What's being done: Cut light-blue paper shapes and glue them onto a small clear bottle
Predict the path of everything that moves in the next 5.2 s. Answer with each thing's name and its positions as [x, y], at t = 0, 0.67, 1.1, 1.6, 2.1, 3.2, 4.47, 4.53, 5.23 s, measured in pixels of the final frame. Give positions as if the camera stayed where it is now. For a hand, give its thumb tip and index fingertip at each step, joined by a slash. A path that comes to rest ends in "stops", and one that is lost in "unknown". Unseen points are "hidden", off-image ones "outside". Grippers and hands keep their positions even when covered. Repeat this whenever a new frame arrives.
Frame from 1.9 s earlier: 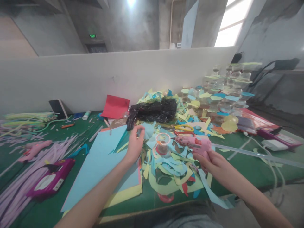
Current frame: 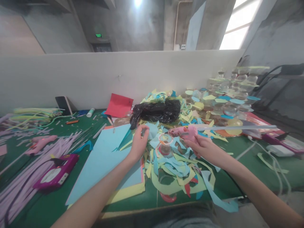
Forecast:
pink hot glue gun: [188, 132] [190, 132] [185, 132] [183, 135] [184, 135] [195, 140] [228, 142] [225, 143] [221, 144]
left hand: [147, 131]/[148, 129] [148, 131]/[149, 130] [148, 131]/[149, 130] [148, 131]/[149, 129] [148, 131]/[149, 130] [148, 131]/[149, 130] [148, 130]/[149, 129] [148, 130]/[148, 129] [148, 124]/[146, 121]
right hand: [184, 140]/[194, 150] [186, 140]/[195, 150] [181, 141]/[191, 150] [181, 144]/[193, 152] [181, 144]/[193, 153] [191, 151]/[204, 160] [227, 148]/[227, 145] [225, 149]/[222, 146] [195, 131]/[192, 133]

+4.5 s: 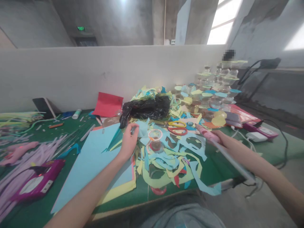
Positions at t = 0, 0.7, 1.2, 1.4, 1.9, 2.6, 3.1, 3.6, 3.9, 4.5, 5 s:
pink hot glue gun: [209, 135] [206, 136] [203, 137] stops
light-blue paper cutout: [143, 129] [144, 126] [153, 129] [153, 130] [157, 133] stops
left hand: [138, 128]/[138, 127] [136, 123]/[134, 119] [144, 125]/[143, 123] [146, 125]/[145, 124] [149, 127]/[148, 128] stops
right hand: [210, 141]/[208, 138] [182, 125]/[179, 128] [159, 122]/[161, 130] [160, 124]/[164, 131] [162, 127]/[170, 133] [162, 129]/[169, 134] stops

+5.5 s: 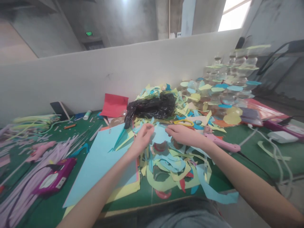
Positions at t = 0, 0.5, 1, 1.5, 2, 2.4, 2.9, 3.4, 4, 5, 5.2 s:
light-blue paper cutout: [160, 134] [160, 134] [159, 134] [160, 134] [158, 134] [153, 137] [152, 139] [154, 135] stops
left hand: [153, 128]/[154, 128] [154, 129]/[155, 129] [153, 128]/[153, 128] [154, 131]/[154, 129] [143, 124]/[149, 127] [139, 125]/[145, 125] [138, 124]/[144, 125] [139, 123]/[146, 126] stops
right hand: [167, 129]/[172, 137] [165, 125]/[170, 132] [164, 130]/[168, 135] [164, 131]/[169, 135] [162, 122]/[159, 114] [148, 149]/[146, 126] [148, 153]/[144, 133] [150, 147]/[150, 123] [149, 151]/[151, 123] [150, 147]/[151, 125] [149, 147]/[149, 126]

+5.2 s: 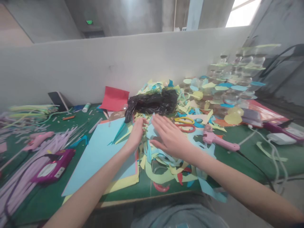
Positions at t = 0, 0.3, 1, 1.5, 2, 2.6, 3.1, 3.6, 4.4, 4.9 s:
light-blue paper cutout: [153, 131] [158, 129] [158, 128] [148, 119] [144, 116] [143, 114] stops
small clear bottle: [159, 141] [159, 141] [159, 140] [151, 130] [147, 127] [144, 125] stops
red and yellow scissors: [182, 124] [180, 123] [178, 122] [177, 123] [177, 121] [174, 120] [173, 123] stops
left hand: [141, 119]/[147, 122] [145, 122]/[150, 123] [161, 139]/[159, 130] [155, 129]/[153, 125] [152, 126]/[151, 124] [149, 124]/[146, 123] [145, 122]/[142, 124] [146, 124]/[144, 120] stops
right hand: [150, 142]/[150, 120] [170, 115]/[167, 104] [184, 124]/[182, 123] [181, 125]/[182, 123] [182, 123]/[183, 120] [168, 115]/[172, 129] unknown

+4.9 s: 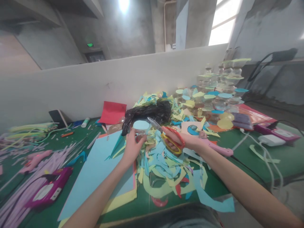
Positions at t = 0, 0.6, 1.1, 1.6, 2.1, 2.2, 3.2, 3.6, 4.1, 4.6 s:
right hand: [161, 133]/[169, 142] [161, 129]/[164, 137] [160, 131]/[163, 146] unknown

